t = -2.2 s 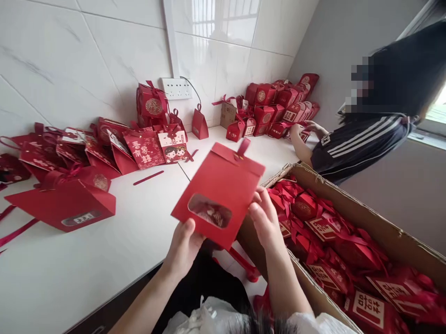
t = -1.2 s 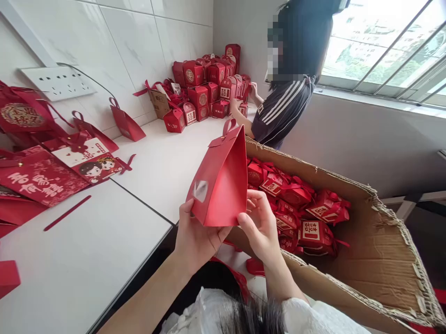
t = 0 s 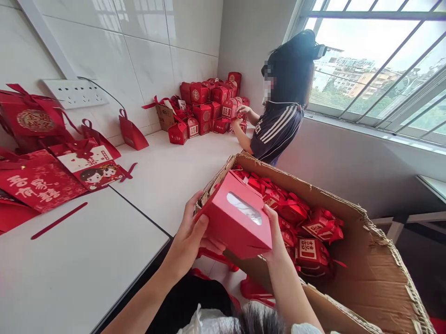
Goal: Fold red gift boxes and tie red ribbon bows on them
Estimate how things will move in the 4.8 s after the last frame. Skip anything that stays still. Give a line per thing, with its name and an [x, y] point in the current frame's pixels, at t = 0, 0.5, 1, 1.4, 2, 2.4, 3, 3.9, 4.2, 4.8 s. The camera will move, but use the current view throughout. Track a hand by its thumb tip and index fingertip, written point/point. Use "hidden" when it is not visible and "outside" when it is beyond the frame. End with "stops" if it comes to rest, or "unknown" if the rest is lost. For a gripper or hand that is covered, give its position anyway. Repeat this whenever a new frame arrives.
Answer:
red gift box with clear window and loop handle: [236, 215] [239, 210] [261, 213] [277, 216] [252, 210] [255, 210] [257, 209] [257, 211] [257, 225] [231, 219]
left hand: [209, 212]/[206, 195] [217, 218]/[218, 198] [228, 229]/[228, 213] [255, 230]/[251, 194] [245, 199]/[242, 192] [248, 199]/[245, 192] [249, 198]/[248, 191] [250, 198]/[247, 193] [257, 206]/[253, 204] unknown
right hand: [263, 204]/[243, 206] [263, 210]/[257, 201] unknown

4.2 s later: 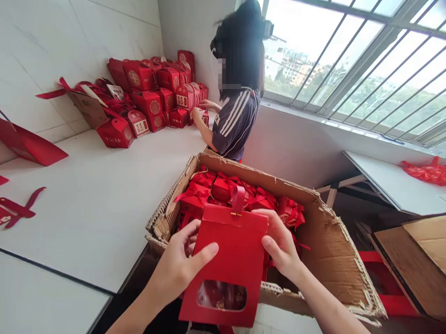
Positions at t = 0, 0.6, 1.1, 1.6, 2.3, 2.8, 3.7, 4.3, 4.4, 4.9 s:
red gift box with clear window and loop handle: [225, 266] [184, 284] [129, 308] outside outside [115, 330] outside outside stops

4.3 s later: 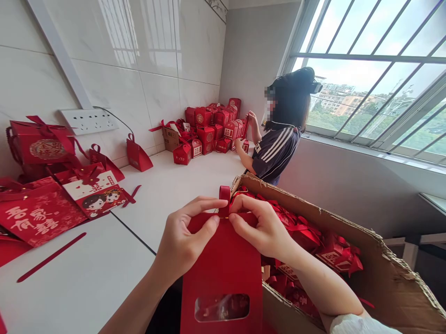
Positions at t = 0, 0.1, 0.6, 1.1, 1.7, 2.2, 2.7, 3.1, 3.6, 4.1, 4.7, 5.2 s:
red gift box with clear window and loop handle: [222, 277] [222, 277] [223, 278] [225, 280] [225, 280] [225, 279] [226, 281] [239, 210] [229, 210] [229, 210] [216, 198] [207, 197]
left hand: [216, 215]/[228, 205] [216, 215]/[228, 204] [217, 216]/[230, 206] [215, 216]/[232, 204] [219, 219]/[232, 206] [221, 218]/[231, 204] [224, 216]/[231, 202] [197, 221]/[201, 193] [211, 230]/[206, 201] [216, 236]/[194, 200] [209, 223]/[191, 197] [202, 219]/[182, 196]
right hand: [232, 217]/[235, 223] [232, 216]/[234, 223] [232, 217]/[234, 224] [235, 218]/[237, 226] [236, 220]/[238, 227] [235, 219]/[239, 227] [237, 220]/[240, 226] [272, 176]/[271, 185] [267, 180]/[268, 191] [257, 181]/[253, 182] [234, 254]/[229, 199] [216, 293]/[199, 276]

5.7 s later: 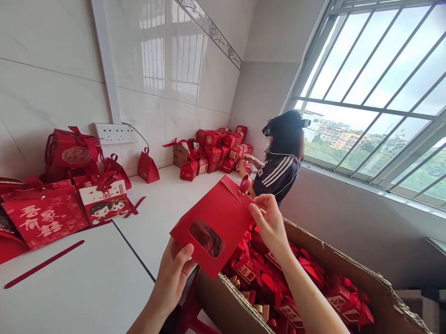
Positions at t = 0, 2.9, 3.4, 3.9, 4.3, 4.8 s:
red gift box with clear window and loop handle: [215, 225] [227, 262] [226, 263] [225, 265] [230, 263] [234, 263]
left hand: [193, 240]/[192, 221] [213, 305]/[207, 266] [214, 305]/[208, 262] [205, 310]/[213, 275] [219, 310]/[220, 268] [221, 308]/[213, 265]
right hand: [251, 202]/[255, 203] [249, 211]/[248, 225] [245, 212]/[244, 225] [250, 213]/[241, 223] [250, 216]/[248, 227] [252, 212]/[250, 227]

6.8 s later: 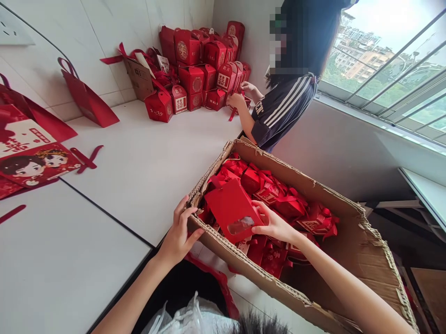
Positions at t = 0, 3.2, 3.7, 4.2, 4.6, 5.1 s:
red gift box with clear window and loop handle: hidden outside outside outside [90, 264] [73, 278]

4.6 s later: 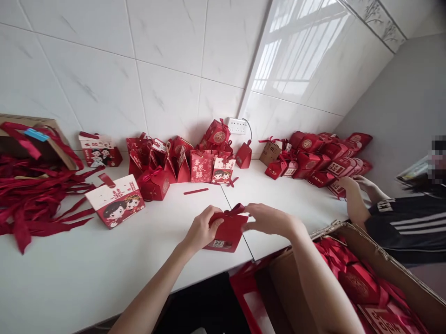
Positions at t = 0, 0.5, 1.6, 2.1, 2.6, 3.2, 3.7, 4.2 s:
red gift box with clear window and loop handle: [226, 231] [222, 231] [219, 231] [217, 231] [220, 232] stops
left hand: [222, 219]/[222, 217] [229, 213]/[226, 206] [225, 214]/[235, 208] [226, 212]/[236, 207] [225, 213]/[235, 209] [225, 213]/[232, 206] [226, 213]/[229, 203] [230, 214]/[229, 215]
right hand: [242, 225]/[236, 215] [235, 213]/[232, 218] stops

